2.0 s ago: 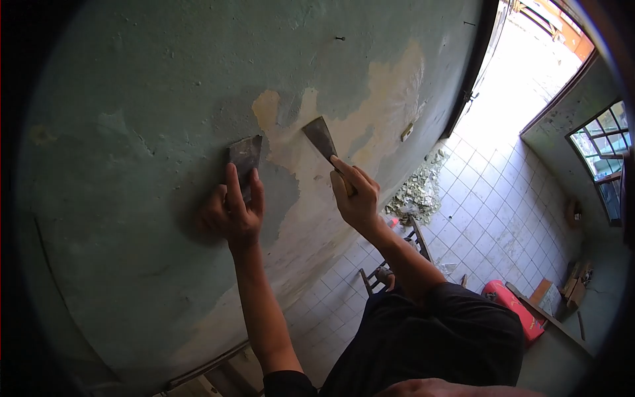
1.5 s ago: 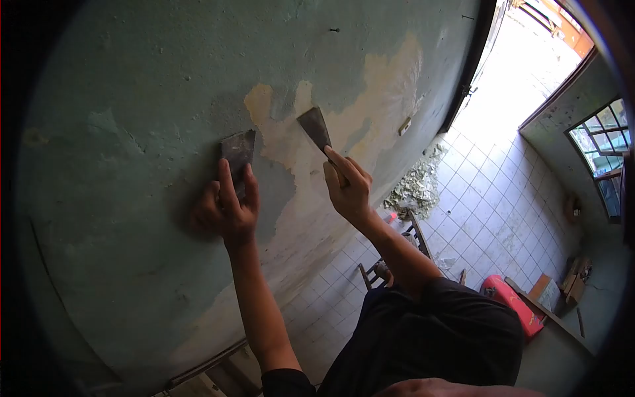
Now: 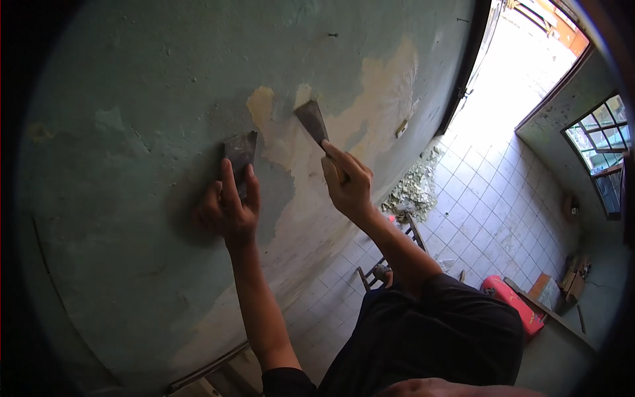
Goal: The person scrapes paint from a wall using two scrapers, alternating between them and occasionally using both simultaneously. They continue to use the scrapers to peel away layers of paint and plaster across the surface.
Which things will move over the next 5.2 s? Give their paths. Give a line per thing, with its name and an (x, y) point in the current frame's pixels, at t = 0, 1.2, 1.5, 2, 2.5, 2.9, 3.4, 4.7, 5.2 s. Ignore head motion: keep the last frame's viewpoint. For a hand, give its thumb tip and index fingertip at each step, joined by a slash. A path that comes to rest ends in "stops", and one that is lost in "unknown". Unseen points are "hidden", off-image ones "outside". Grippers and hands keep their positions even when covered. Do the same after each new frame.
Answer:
tapered putty knife with handle: (315, 126) (318, 118) (315, 104) (326, 143) (329, 135) (330, 137) (330, 137) (328, 133) (328, 132)
right hand: (330, 166)/(330, 147) (332, 147)/(331, 127) (332, 144)/(332, 124) (339, 173)/(338, 156) (339, 167)/(340, 151) (341, 168)/(341, 151) (341, 168)/(341, 152) (341, 159)/(340, 143) (341, 159)/(339, 141)

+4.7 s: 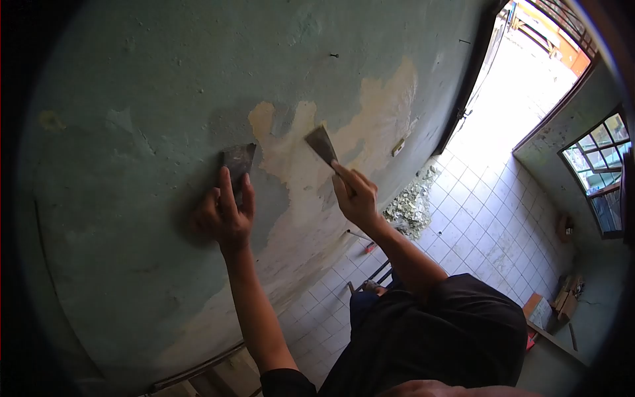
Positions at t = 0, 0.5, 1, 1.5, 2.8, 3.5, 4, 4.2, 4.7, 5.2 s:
tapered putty knife with handle: (324, 149) (324, 148) (323, 143) (321, 134) (360, 214) (325, 283) (311, 317) (298, 317) (290, 313) (298, 322)
flat rectangular scraper blade: (237, 165) (237, 165) (237, 166) (237, 165) (246, 167) (310, 290) (304, 302) (291, 302) (272, 314) (287, 316)
left hand: (245, 178)/(225, 169) (245, 178)/(224, 170) (244, 179)/(224, 171) (246, 179)/(224, 170) (248, 184)/(233, 174) (308, 290)/(303, 285) (307, 306)/(302, 304) (295, 308)/(290, 304) (290, 317)/(275, 316) (289, 318)/(274, 313)
right hand: (335, 175)/(335, 159) (335, 175)/(333, 158) (334, 173)/(333, 155) (333, 169)/(332, 151) (372, 226)/(370, 232) (341, 296)/(343, 297) (325, 330)/(326, 323) (314, 330)/(314, 322) (312, 327)/(311, 319) (317, 332)/(317, 326)

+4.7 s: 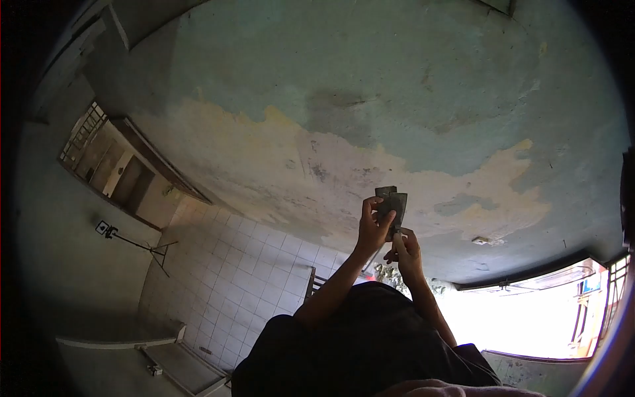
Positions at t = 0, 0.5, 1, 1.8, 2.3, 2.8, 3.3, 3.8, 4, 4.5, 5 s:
tapered putty knife with handle: (396, 211) (392, 222) (393, 226) (429, 222) (444, 226) (512, 182) (509, 176) (512, 172) (514, 171) (509, 173) (507, 172)
flat rectangular scraper blade: (385, 198) (386, 211) (383, 210) (452, 153) (498, 150) (492, 155) stops
left hand: (394, 213)/(381, 200) (390, 213)/(377, 200) (384, 210)/(381, 210) (453, 146)/(446, 142) (499, 147)/(493, 142) (493, 152)/(490, 144) (488, 150)/(494, 142) stops
right hand: (396, 235)/(394, 232) (396, 241)/(391, 241) (399, 243)/(394, 242) (428, 242)/(420, 243) (437, 239)/(438, 236) (499, 198)/(509, 190) (493, 189)/(505, 183) stops

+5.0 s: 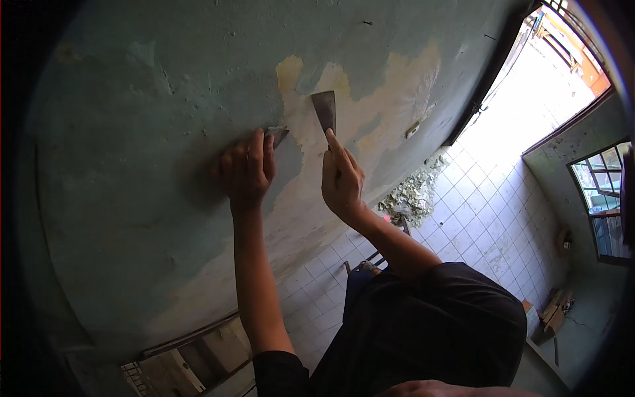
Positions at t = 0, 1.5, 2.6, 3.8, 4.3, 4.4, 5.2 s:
tapered putty knife with handle: (326, 113) (325, 105) (340, 85) (343, 80) (345, 85) (346, 84) (345, 73)
right hand: (330, 153)/(333, 129) (327, 149)/(329, 124) (343, 132)/(345, 108) (348, 131)/(351, 104) (348, 129)/(351, 103) (349, 129)/(350, 103) (351, 123)/(353, 95)

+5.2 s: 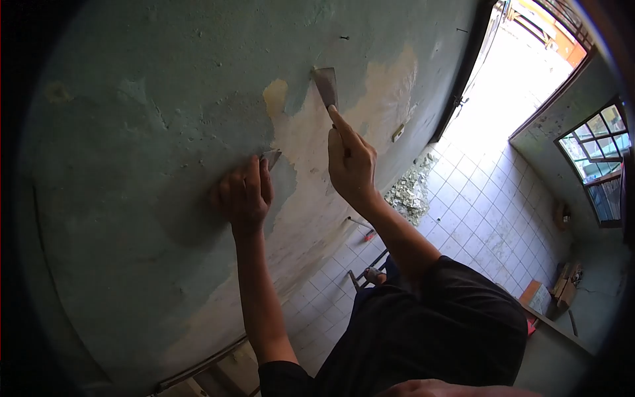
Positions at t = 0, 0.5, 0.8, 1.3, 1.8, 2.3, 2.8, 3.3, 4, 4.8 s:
tapered putty knife with handle: (327, 89) (327, 89) (328, 92) (327, 89) (321, 82) (334, 91) (335, 126) (345, 132) (348, 133) (358, 141)
right hand: (339, 137)/(338, 110) (339, 141)/(338, 113) (339, 136)/(337, 107) (339, 134)/(336, 107) (336, 131)/(333, 104) (341, 140)/(340, 115) (343, 161)/(343, 140) (345, 165)/(348, 146) (351, 165)/(353, 146) (368, 164)/(364, 156)

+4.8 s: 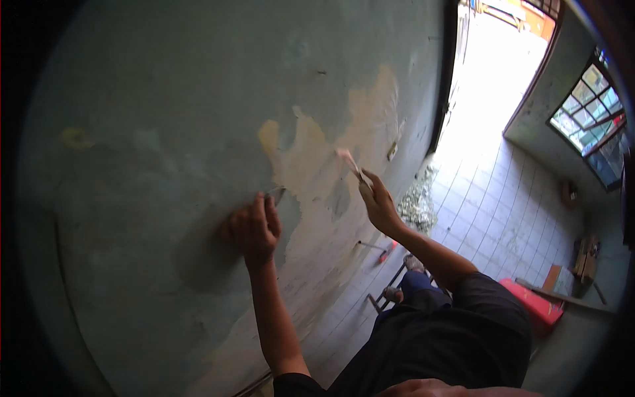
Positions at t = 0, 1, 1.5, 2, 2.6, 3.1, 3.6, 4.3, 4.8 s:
tapered putty knife with handle: (351, 165) (326, 292) (328, 297) (333, 297) (324, 306) (279, 281) (282, 277) stops
flat rectangular scraper blade: (275, 197) (343, 291) (337, 302) (341, 304) (327, 294) (148, 295) hidden hidden hidden
left hand: (266, 199)/(256, 196) (326, 291)/(329, 290) (335, 303)/(341, 299) (359, 305)/(353, 301) (344, 316)/(351, 309) (290, 290)/(301, 286) (293, 287)/(304, 287) (296, 281)/(303, 282) (295, 282)/(302, 283)
right hand: (363, 185)/(359, 178) (349, 309)/(347, 298) (349, 316)/(352, 309) (362, 324)/(361, 309) (343, 295)/(347, 291) (160, 270)/(144, 311) (159, 264)/(150, 266) (162, 273)/(152, 265) (164, 272)/(151, 263)

